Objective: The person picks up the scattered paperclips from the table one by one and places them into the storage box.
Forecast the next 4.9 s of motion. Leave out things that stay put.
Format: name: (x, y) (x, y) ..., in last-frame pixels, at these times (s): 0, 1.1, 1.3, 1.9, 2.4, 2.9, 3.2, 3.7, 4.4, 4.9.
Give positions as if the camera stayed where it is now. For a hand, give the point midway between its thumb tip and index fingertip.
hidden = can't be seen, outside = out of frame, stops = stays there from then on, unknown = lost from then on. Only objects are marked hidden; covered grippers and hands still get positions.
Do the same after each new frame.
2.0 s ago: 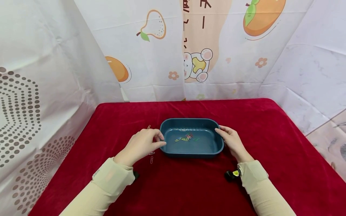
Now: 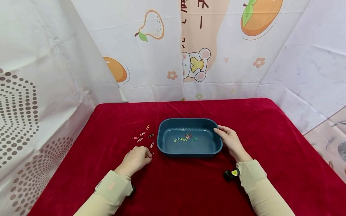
pink paperclip: hidden hidden hidden hidden (184, 120) (190, 120) (193, 125) (194, 129) (194, 135) (194, 135)
left hand: (148, 161) (149, 145) (153, 139) (169, 125) (183, 120) (190, 121) (193, 125) (194, 129) (192, 124) (188, 119)

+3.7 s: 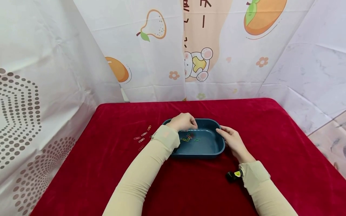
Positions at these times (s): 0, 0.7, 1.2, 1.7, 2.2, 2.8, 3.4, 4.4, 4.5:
left hand: (196, 129) (194, 124) (190, 119) (183, 122) (178, 127) (169, 135) (160, 145) (153, 158) (153, 158)

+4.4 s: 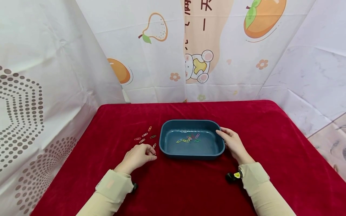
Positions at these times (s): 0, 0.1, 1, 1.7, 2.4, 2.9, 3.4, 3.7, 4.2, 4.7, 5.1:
white paperclip: (153, 155) (153, 155) (153, 154) (152, 153) hidden hidden hidden (179, 126) (190, 127) (197, 129) (201, 133)
left hand: (153, 159) (153, 159) (152, 158) (151, 157) (150, 148) (153, 138) (168, 131) (176, 128) (188, 130) (195, 133) (200, 137)

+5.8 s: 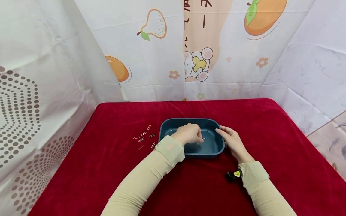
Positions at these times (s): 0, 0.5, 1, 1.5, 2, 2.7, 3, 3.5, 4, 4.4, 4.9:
white paperclip: (203, 139) (202, 148) stops
left hand: (201, 143) (201, 144) (201, 138) (194, 134) (178, 130) (159, 134) (155, 137) (153, 144) (152, 146) stops

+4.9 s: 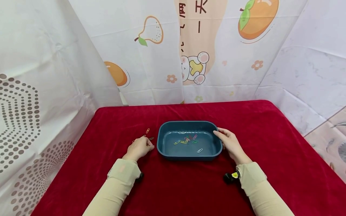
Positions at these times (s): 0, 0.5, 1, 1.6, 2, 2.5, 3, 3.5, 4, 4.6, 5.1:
white paperclip: (152, 146) hidden hidden hidden hidden hidden hidden (183, 137) stops
left hand: (150, 150) (149, 145) (151, 138) (162, 130) (171, 127) (179, 129) (183, 131) (182, 127) (176, 122) (161, 124) (153, 130)

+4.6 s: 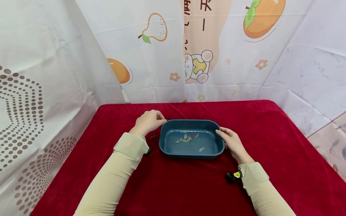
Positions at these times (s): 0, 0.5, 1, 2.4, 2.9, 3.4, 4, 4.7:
light green paperclip: (153, 136) (153, 136) (153, 136) (153, 136) (154, 133) (158, 125) (168, 119) (184, 122)
left hand: (163, 122) (155, 128) (151, 136) (150, 138) (150, 136) (154, 127) (165, 121) (181, 124)

